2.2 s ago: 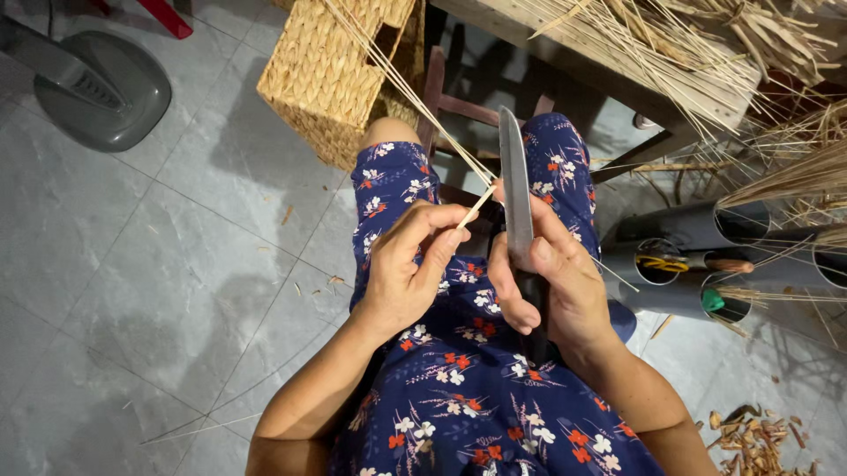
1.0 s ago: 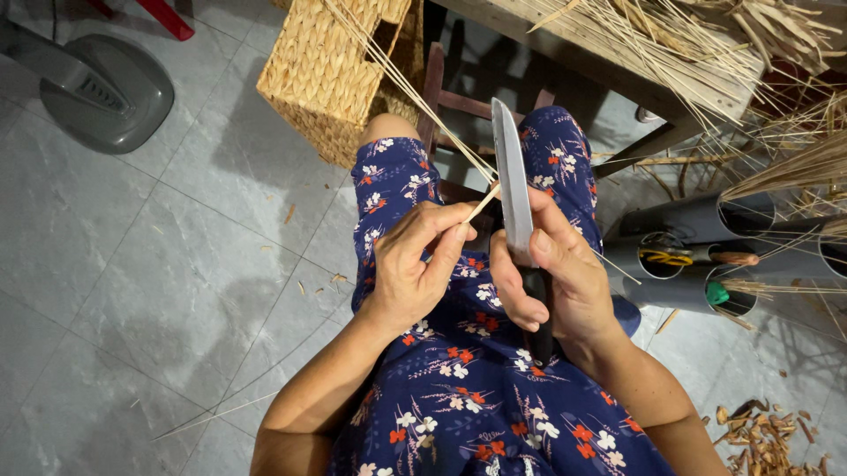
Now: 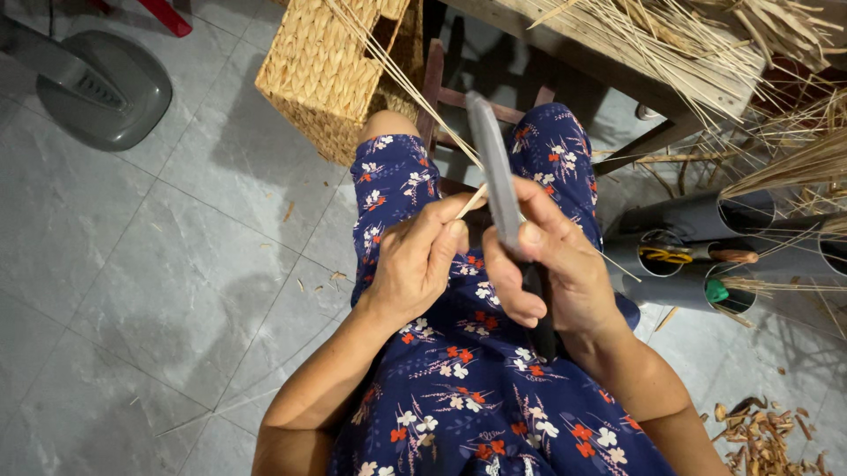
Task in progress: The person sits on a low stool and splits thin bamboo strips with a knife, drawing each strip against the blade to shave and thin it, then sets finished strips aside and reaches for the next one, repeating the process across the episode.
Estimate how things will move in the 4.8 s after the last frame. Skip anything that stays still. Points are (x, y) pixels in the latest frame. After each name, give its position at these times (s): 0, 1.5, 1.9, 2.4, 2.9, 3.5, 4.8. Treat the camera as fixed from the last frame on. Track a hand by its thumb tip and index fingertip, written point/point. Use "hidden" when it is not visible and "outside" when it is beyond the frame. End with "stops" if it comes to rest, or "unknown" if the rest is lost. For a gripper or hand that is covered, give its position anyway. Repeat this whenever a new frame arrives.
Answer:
black-handled knife: (508, 225) (494, 248) (496, 244) (531, 241) (522, 242) (518, 244) (526, 227)
thin bamboo strip: (384, 275) (373, 286) (375, 290) (382, 295) (387, 299) (389, 301) (369, 279)
left hand: (457, 217)/(468, 192) (453, 228)/(462, 204) (463, 226)/(471, 203) (468, 229)/(473, 193) (469, 233)/(475, 192) (472, 233)/(478, 195) (462, 224)/(474, 211)
right hand: (528, 225)/(486, 179) (508, 249)/(473, 201) (516, 244)/(483, 201) (556, 241)/(507, 190) (544, 244)/(505, 186) (539, 246)/(503, 194) (540, 225)/(519, 197)

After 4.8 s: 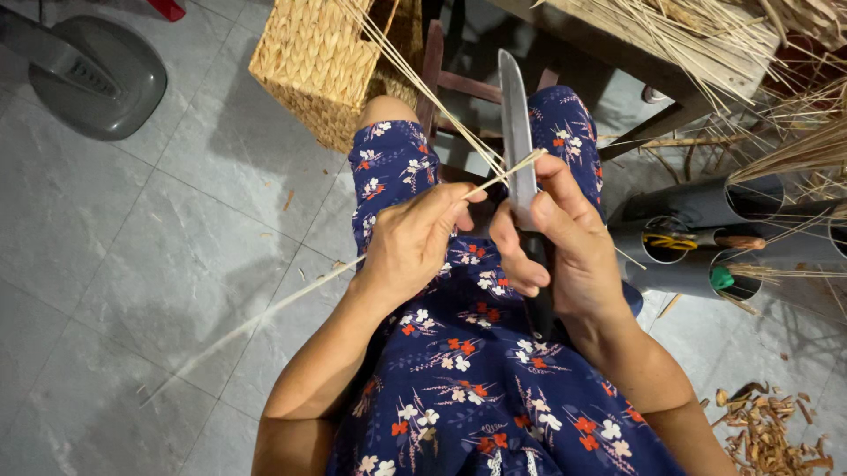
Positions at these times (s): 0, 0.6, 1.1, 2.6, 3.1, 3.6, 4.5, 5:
black-handled knife: (524, 201) (479, 207) (473, 216) (482, 205) (483, 198) (486, 196) (465, 206) (480, 210)
thin bamboo strip: (371, 255) (408, 226) (438, 206) (483, 175) (493, 168) (493, 167) (524, 163) (539, 151)
left hand: (461, 200)/(472, 186) (450, 198)/(462, 193) (454, 199)/(461, 196) (445, 203)/(455, 196) (440, 205)/(451, 199) (442, 203)/(452, 194) (439, 199)/(447, 195) (448, 205)/(457, 201)
right hand: (538, 198)/(517, 171) (494, 200)/(473, 185) (487, 202)/(468, 190) (493, 191)/(479, 188) (498, 188)/(481, 184) (498, 182)/(482, 183) (475, 194)/(462, 188) (491, 201)/(474, 195)

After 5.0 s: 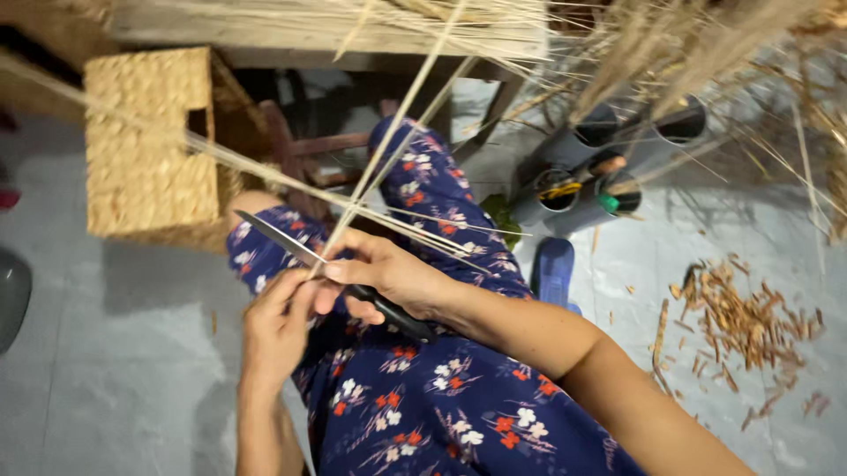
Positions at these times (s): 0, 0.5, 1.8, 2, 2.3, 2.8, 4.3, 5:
black-handled knife: (331, 274) (325, 285) (299, 278) (305, 275) (298, 288) (295, 286) (296, 290) (306, 288)
thin bamboo strip: (360, 196) (357, 205) (320, 238) (317, 240) (316, 246) (312, 247) (311, 249) (306, 260)
left hand: (309, 279)/(317, 271) (286, 296)/(289, 290) (270, 293)/(273, 289) (273, 290)/(275, 286) (277, 292)/(280, 283) (274, 295)/(274, 290) (264, 298)/(266, 291) (274, 306)/(274, 296)
right hand: (332, 263)/(321, 262) (314, 276)/(306, 276) (300, 269)/(294, 267) (305, 264)/(300, 269) (300, 280)/(297, 282) (297, 278)/(298, 283) (299, 282)/(294, 278) (305, 277)/(300, 279)

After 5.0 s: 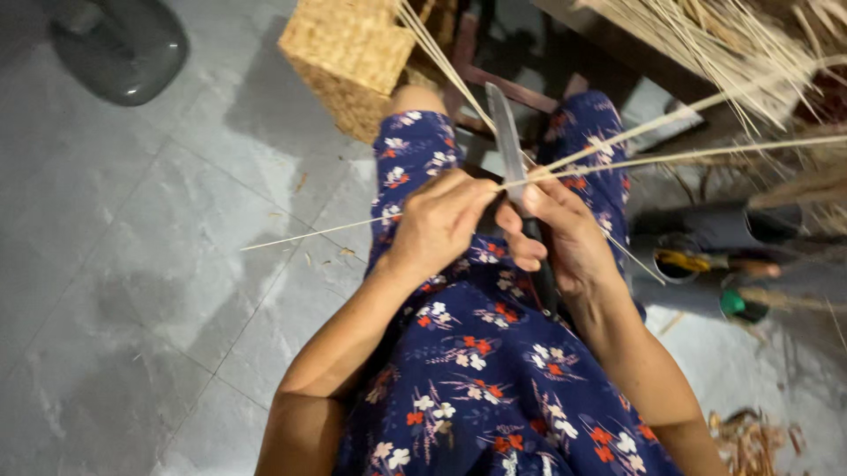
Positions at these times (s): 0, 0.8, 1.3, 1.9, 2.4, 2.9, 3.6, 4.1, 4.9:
black-handled knife: (519, 198) (522, 203) (537, 201) (521, 203) (521, 197) (517, 194) (526, 206) (527, 208) (537, 215)
thin bamboo strip: (543, 172) (533, 175) (547, 173) (539, 169) (536, 165) (544, 167) (572, 173) (578, 176) (572, 181)
left hand: (481, 196)/(492, 187) (486, 200)/(493, 188) (494, 189)/(500, 184) (484, 190)/(490, 188) (484, 184)/(495, 177) (487, 186)/(499, 179) (490, 203)/(496, 200) (480, 207)/(491, 195) (486, 204)/(497, 207)
right hand: (532, 188)/(513, 186) (529, 181)/(513, 191) (550, 176)/(525, 188) (536, 176)/(519, 192) (529, 170)/(512, 185) (536, 175)/(518, 182) (542, 193)/(522, 195) (540, 199)/(520, 198) (554, 215)/(526, 201)

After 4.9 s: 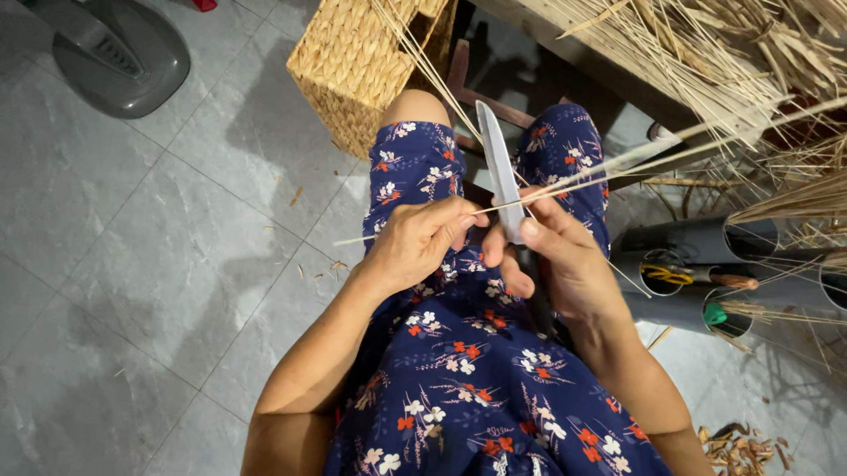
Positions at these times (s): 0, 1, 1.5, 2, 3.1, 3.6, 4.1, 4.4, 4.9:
black-handled knife: (512, 221) (513, 208) (499, 211) (482, 220) (474, 220) (470, 257) (467, 275) (479, 258) (593, 189)
thin bamboo strip: (543, 192) (565, 171) (576, 180) (584, 172) (609, 151) (617, 153) (582, 135) (531, 48) (533, 200)
left hand: (469, 212)/(479, 215) (457, 210)/(472, 209) (450, 211)/(468, 210) (462, 213)/(470, 216) (449, 214)/(459, 215) (460, 217)/(468, 185) (479, 219)/(486, 209) (424, 200)/(431, 189) (312, 296)/(321, 290)
right hand: (527, 220)/(504, 210) (524, 208)/(508, 201) (512, 212)/(500, 204) (494, 217)/(482, 211) (481, 215)/(472, 211) (457, 233)/(448, 224) (436, 244)/(429, 249) (467, 224)/(448, 218) (616, 162)/(572, 143)

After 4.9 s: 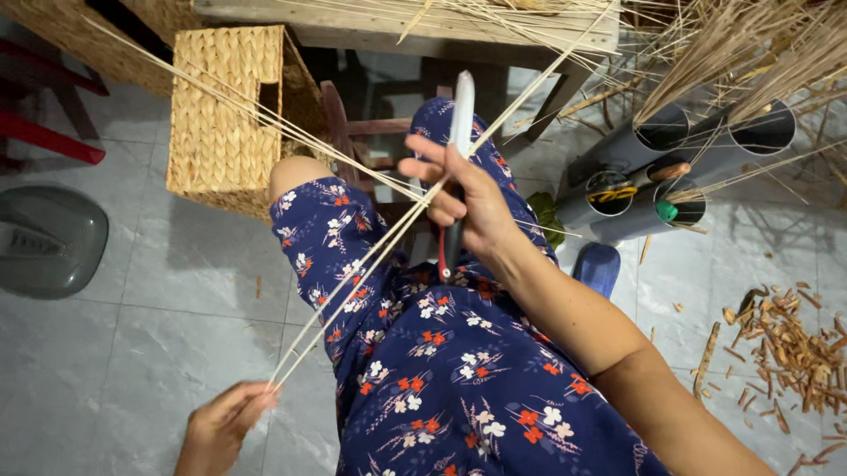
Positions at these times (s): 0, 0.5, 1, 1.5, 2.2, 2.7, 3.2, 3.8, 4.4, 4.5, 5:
black-handled knife: (454, 178) (533, 140) (451, 188) (406, 223) (481, 172) (507, 169) (573, 187) (643, 180) (511, 210) (512, 208) (593, 143)
thin bamboo strip: (417, 209) (426, 228) (412, 214) (377, 197) (389, 244) (345, 239) (350, 241) (360, 255) (323, 284) (286, 307) (244, 276)
thin bamboo strip: hidden hidden hidden hidden (404, 240) (408, 269) (443, 261) (387, 272) stops
left hand: (270, 392)/(277, 381) (217, 407)/(211, 395) (234, 334)/(223, 312) (378, 205)/(380, 201) (382, 263)/(396, 255) (346, 251)/(350, 233) (344, 255)/(346, 242) (361, 261)/(358, 253) (359, 271)/(357, 263) (365, 277)/(362, 268) (241, 279)/(240, 272)
right hand: (456, 147)/(416, 146) (523, 119)/(507, 118) (415, 198)/(421, 200) (373, 243)/(380, 251) (449, 173)/(447, 179) (482, 159)/(483, 160) (553, 162)/(558, 153) (605, 161)/(615, 149) (481, 212)/(483, 193) (478, 210)/(485, 199) (572, 173)/(576, 172)

